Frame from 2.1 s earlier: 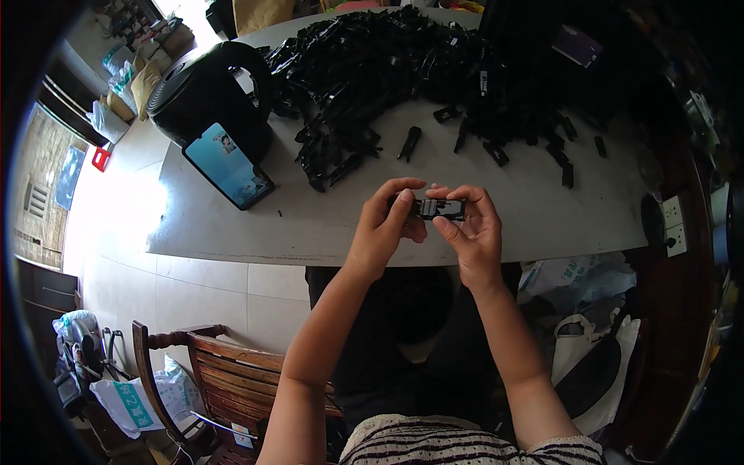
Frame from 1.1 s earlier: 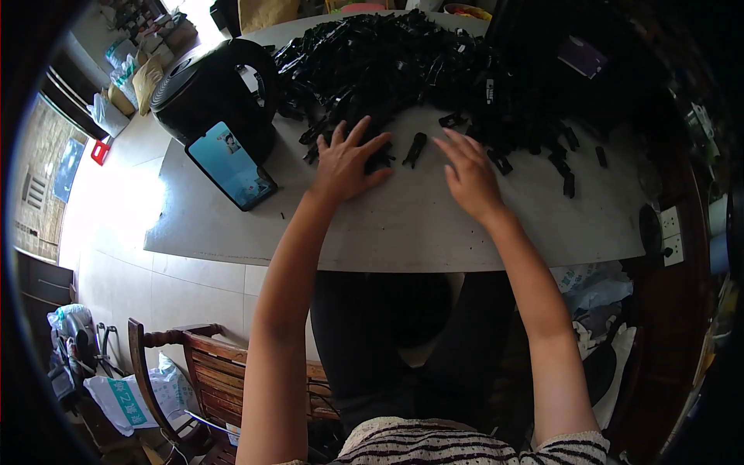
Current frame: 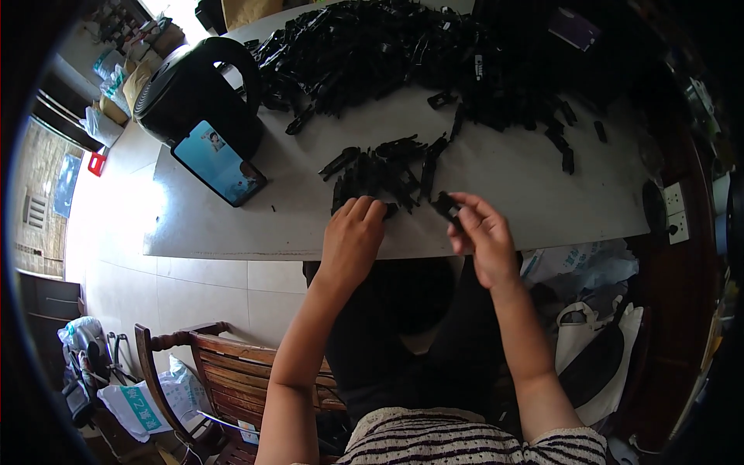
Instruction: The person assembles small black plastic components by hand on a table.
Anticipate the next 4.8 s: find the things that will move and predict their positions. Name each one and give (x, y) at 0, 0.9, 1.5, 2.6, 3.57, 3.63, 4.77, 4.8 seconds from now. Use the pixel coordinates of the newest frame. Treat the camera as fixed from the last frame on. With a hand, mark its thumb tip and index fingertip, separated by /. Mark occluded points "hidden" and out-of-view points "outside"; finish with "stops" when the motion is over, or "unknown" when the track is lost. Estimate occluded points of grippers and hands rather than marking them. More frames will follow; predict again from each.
black plastic lever piece: (385, 210) (380, 249) hidden hidden hidden hidden hidden hidden
black plastic lever piece: hidden hidden (375, 171) (398, 233) (389, 274) (388, 277) (353, 256) (355, 260)
black plastic slotted housing: hidden hidden (430, 158) (423, 244) (420, 281) (419, 282) (388, 257) (391, 263)
left hand: (377, 225)/(381, 206) (387, 251)/(395, 233) (381, 177)/(386, 159) (399, 218)/(396, 247) (401, 276)/(397, 284) (400, 284)/(398, 286) (349, 263)/(337, 250) (353, 267)/(340, 252)
right hand: (461, 208)/(448, 197) (414, 261)/(416, 263) (426, 159)/(426, 144) (435, 267)/(435, 259) (427, 294)/(434, 284) (426, 284)/(433, 274) (380, 270)/(381, 242) (381, 276)/(381, 248)

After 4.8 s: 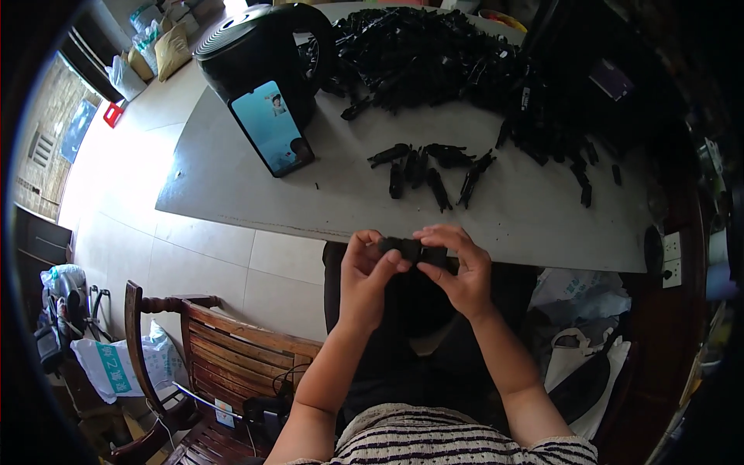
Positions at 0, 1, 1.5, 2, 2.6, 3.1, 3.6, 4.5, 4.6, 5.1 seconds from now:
black plastic lever piece: hidden hidden hidden (404, 227) (429, 268) hidden hidden hidden hidden hidden
black plastic slotted housing: hidden hidden hidden (494, 222) (460, 276) hidden hidden hidden hidden hidden
black plastic lever piece: (438, 188) (438, 188) (438, 188) (438, 188) (438, 188) (435, 213) (444, 249) hidden hidden hidden
black plastic slotted housing: hidden hidden hidden hidden (495, 193) (496, 192) (481, 248) hidden hidden hidden
black plastic lever piece: (468, 186) (468, 186) (468, 186) (468, 186) (468, 186) (468, 186) (468, 186) (467, 225) (458, 225) (449, 239)
black plastic slotted housing: hidden hidden hidden hidden hidden hidden hidden (501, 175) (509, 174) (485, 246)
left hand: (395, 254)/(382, 238) (407, 285)/(408, 272) (408, 209)/(432, 180) (400, 233)/(406, 215) (442, 279)/(442, 258) (427, 233)/(423, 212) (444, 270)/(441, 242) (443, 231)/(465, 214) (441, 234)/(456, 215) (462, 254)/(461, 230)
right hand: (420, 266)/(426, 240) (512, 149)/(524, 123) (477, 196)/(472, 169) (495, 231)/(494, 210) (462, 291)/(461, 268) (491, 201)/(499, 192) (469, 268)/(477, 243) (491, 176)/(503, 162) (501, 178)/(508, 163) (475, 258)/(482, 236)

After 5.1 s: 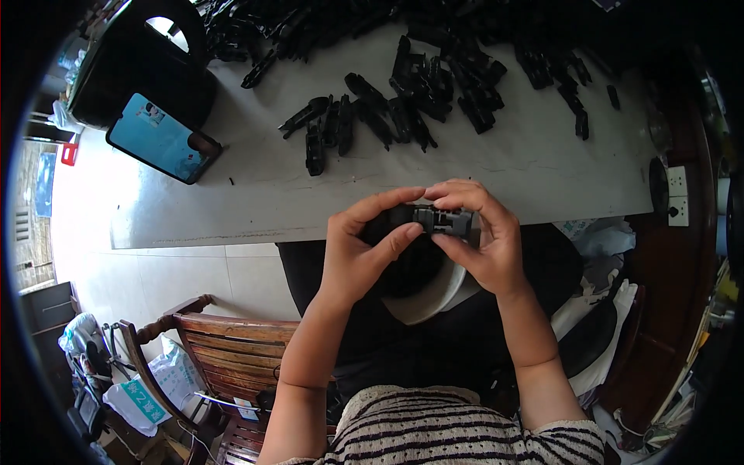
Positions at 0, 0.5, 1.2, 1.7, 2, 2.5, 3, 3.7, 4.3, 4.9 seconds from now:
black plastic lever piece: (398, 217) (397, 275) hidden hidden hidden hidden hidden hidden hidden hidden
black plastic slotted housing: (449, 222) (429, 271) hidden hidden hidden hidden hidden hidden hidden hidden
black plastic lever piece: (373, 123) (373, 123) (416, 163) (408, 209) (409, 207) (409, 217) hidden hidden hidden hidden
black plastic slotted housing: hidden hidden hidden (511, 122) (510, 125) (448, 218) hidden hidden hidden hidden
black plastic lever piece: (418, 128) (418, 128) (418, 128) (418, 128) (418, 128) (418, 128) (418, 128) (450, 131) (445, 216) hidden
black plastic slotted housing: hidden (475, 111) (482, 114) (479, 114) (487, 116) (490, 127) (488, 122) (510, 152) (486, 218) hidden
left hand: (420, 234)/(414, 200) (400, 278)/(402, 249) (388, 174)/(404, 150) (401, 215)/(400, 199) (401, 209)/(404, 194) (429, 225)/(420, 197) (386, 128)/(401, 105) (427, 142)/(435, 131) (461, 223)/(465, 187) (375, 159)/(365, 139)
right hand: (437, 238)/(443, 208) (433, 270)/(437, 254) (506, 122)/(493, 108) (509, 133)/(509, 114) (501, 127)/(505, 109) (440, 237)/(447, 210) (479, 127)/(495, 111) (505, 163)/(514, 140) (469, 231)/(475, 212) (506, 124)/(515, 111)

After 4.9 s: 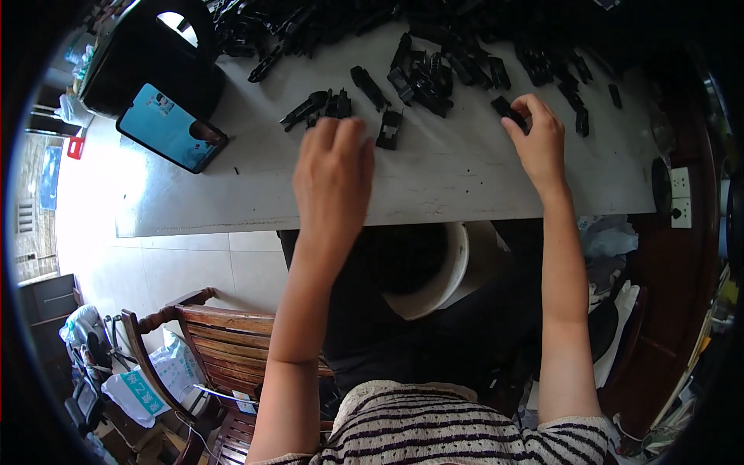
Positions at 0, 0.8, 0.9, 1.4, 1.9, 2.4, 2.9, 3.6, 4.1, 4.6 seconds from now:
black plastic lever piece: (342, 109) (392, 184) (386, 198) (317, 156) hidden hidden hidden hidden hidden hidden
black plastic slotted housing: (509, 113) (435, 196) (429, 205) (336, 169) hidden hidden hidden hidden hidden hidden
black plastic lever piece: hidden (331, 108) (331, 108) (331, 108) (350, 126) (370, 191) hidden hidden hidden hidden
black plastic slotted housing: (389, 129) (389, 129) (389, 129) (389, 135) (432, 152) (421, 190) hidden hidden hidden hidden
black plastic lever piece: (370, 87) (370, 87) (370, 87) (370, 87) (370, 87) (370, 87) (371, 87) (389, 153) (396, 172) (392, 248)
black plastic slotted housing: hidden hidden hidden hidden hidden hidden (412, 77) (425, 147) (449, 176) (431, 248)
left hand: (375, 150)/(366, 130) (405, 197)/(396, 159) (410, 210)/(400, 169) (326, 136)/(323, 125) (352, 135)/(343, 123) (398, 200)/(391, 196) (356, 95)/(353, 80) (392, 163)/(392, 135) (412, 189)/(416, 157) (410, 257)/(403, 232)
right hand: (506, 120)/(515, 107) (426, 209)/(424, 178) (420, 224)/(424, 191) (409, 138)/(399, 122) (433, 169)/(433, 133) (423, 211)/(420, 186) (420, 102)/(400, 82) (410, 163)/(417, 128) (440, 193)/(444, 161) (425, 264)/(435, 252)

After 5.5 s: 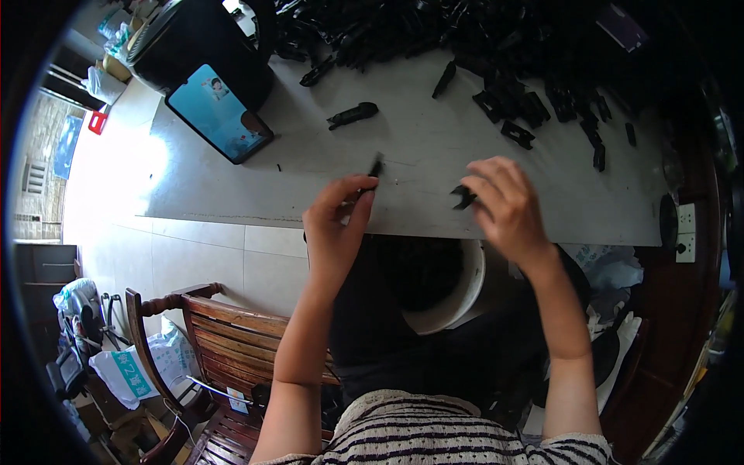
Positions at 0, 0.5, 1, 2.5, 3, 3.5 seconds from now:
black plastic lever piece: (367, 181) (418, 215) (379, 164) hidden hidden hidden
black plastic slotted housing: (467, 195) (452, 219) (397, 180) hidden hidden hidden
black plastic lever piece: (352, 114) (352, 114) (352, 114) (433, 231) hidden hidden
black plastic slotted housing: (517, 135) (517, 135) (522, 132) (475, 244) hidden hidden
left hand: (369, 197)/(369, 176) (432, 226)/(425, 205) (386, 161)/(384, 151) (436, 241)/(420, 211) (435, 100)/(431, 59) (431, 67)/(426, 32)
right hand: (478, 193)/(466, 179) (447, 233)/(447, 204) (508, 149)/(521, 138) (460, 250)/(466, 235) (481, 107)/(505, 78) (482, 109)/(498, 83)

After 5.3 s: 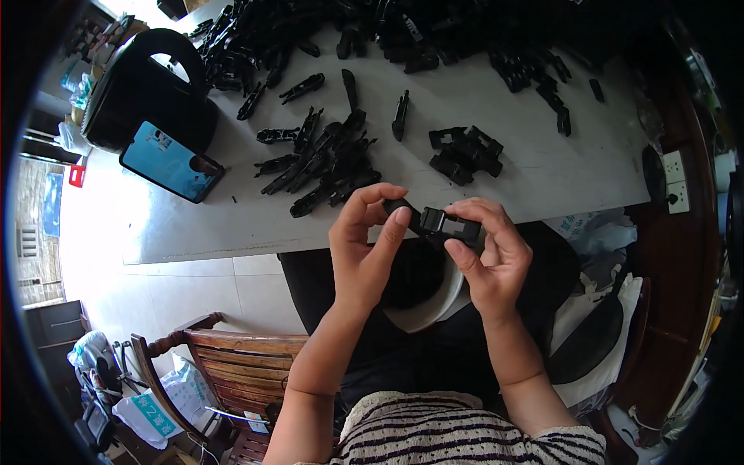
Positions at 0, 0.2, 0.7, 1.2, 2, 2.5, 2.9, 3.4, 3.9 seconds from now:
black plastic lever piece: (402, 214) (403, 234) hidden hidden hidden hidden hidden hidden hidden
black plastic slotted housing: (451, 226) (440, 244) hidden hidden hidden hidden hidden hidden hidden
black plastic slotted housing: hidden hidden hidden (466, 161) (443, 205) (444, 208) (444, 210) (423, 223) (415, 272)
black plastic lever piece: hidden (355, 187) (355, 187) (362, 189) (360, 190) (364, 205) (340, 203) (366, 232) (378, 261)
left hand: (408, 213)/(400, 190) (417, 238)/(396, 214) (353, 221)/(348, 201) (363, 197)/(364, 177) (366, 202)/(365, 180) (373, 219)/(382, 194) (339, 218)/(338, 195) (362, 252)/(348, 220) (394, 279)/(375, 248)
right hand: (442, 239)/(454, 211) (433, 257)/(443, 225) (445, 178)/(454, 152) (459, 160)/(471, 131) (437, 208)/(454, 194) (438, 211)/(454, 198) (438, 214)/(454, 199) (408, 237)/(430, 203) (397, 289)/(413, 261)

